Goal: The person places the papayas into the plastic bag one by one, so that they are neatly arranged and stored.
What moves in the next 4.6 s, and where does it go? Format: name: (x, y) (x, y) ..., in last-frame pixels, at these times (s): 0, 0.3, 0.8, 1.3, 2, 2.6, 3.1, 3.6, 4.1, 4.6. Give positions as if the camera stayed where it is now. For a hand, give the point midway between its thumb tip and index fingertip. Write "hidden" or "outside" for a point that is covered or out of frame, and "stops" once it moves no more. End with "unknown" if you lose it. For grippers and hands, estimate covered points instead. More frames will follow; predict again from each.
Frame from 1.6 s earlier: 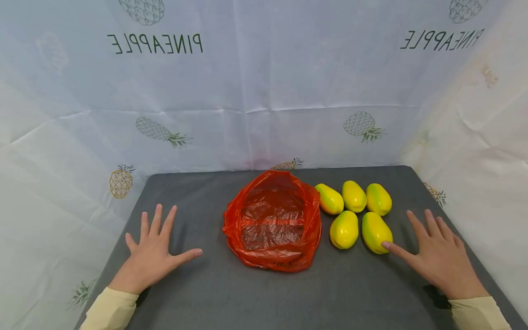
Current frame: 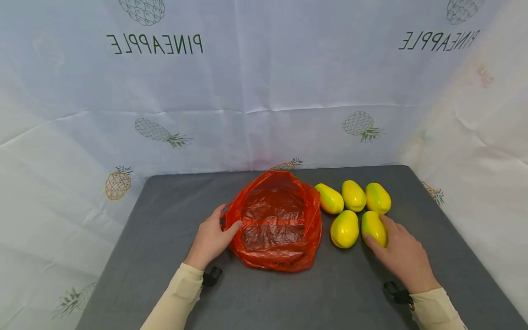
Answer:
yellow papaya: (375, 230) (376, 231) (368, 215) (327, 195) (283, 195) (264, 200) (259, 202) stops
right hand: (376, 227) (379, 228) (368, 213) (327, 193) (282, 194) (262, 200) (257, 201) stops

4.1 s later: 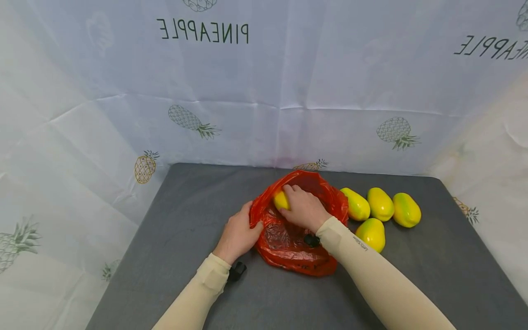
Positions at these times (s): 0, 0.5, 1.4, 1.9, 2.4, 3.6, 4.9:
right hand: (281, 200) (281, 201) (346, 211) (372, 228) (374, 230) (372, 229) (379, 235)

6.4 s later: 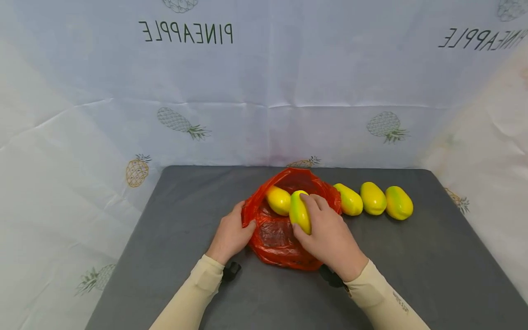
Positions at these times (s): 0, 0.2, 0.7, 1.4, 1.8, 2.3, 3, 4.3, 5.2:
yellow papaya: (300, 213) (288, 218) (272, 223) (268, 225) (267, 225) (267, 226) (270, 226) stops
right hand: (298, 213) (285, 217) (267, 225) (262, 228) (261, 227) (261, 229) (271, 226) (407, 187) (409, 194)

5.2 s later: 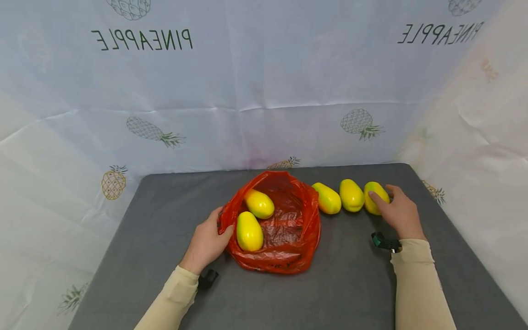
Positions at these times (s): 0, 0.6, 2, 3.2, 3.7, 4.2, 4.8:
yellow papaya: (376, 198) (377, 198) (380, 199) (385, 194) (381, 191) (350, 190) (308, 185)
right hand: (385, 190) (385, 192) (388, 192) (394, 188) (389, 183) (353, 184) (309, 179)

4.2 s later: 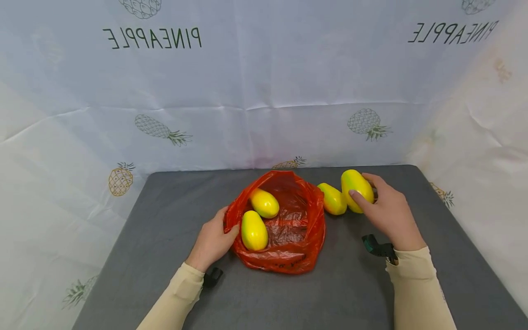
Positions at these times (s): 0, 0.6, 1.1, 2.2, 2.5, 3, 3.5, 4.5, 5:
yellow papaya: (356, 191) (314, 185) (291, 193) (281, 194) (280, 194) (280, 194) (281, 195) (286, 197) (286, 197)
right hand: (360, 184) (315, 179) (290, 188) (281, 190) (280, 190) (281, 191) (282, 191) (363, 182) (370, 186)

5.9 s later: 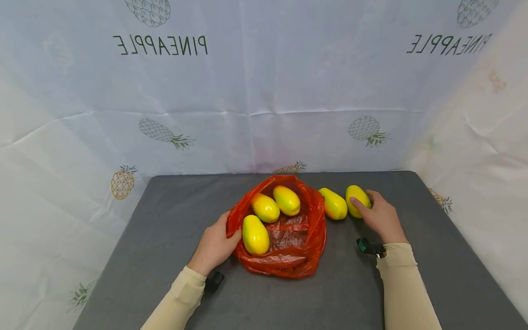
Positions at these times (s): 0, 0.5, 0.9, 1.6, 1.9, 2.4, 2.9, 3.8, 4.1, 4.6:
yellow papaya: (357, 202) (358, 201) (358, 201) (361, 200) (362, 199) (363, 193) (353, 191) (310, 199) (292, 212) (284, 227)

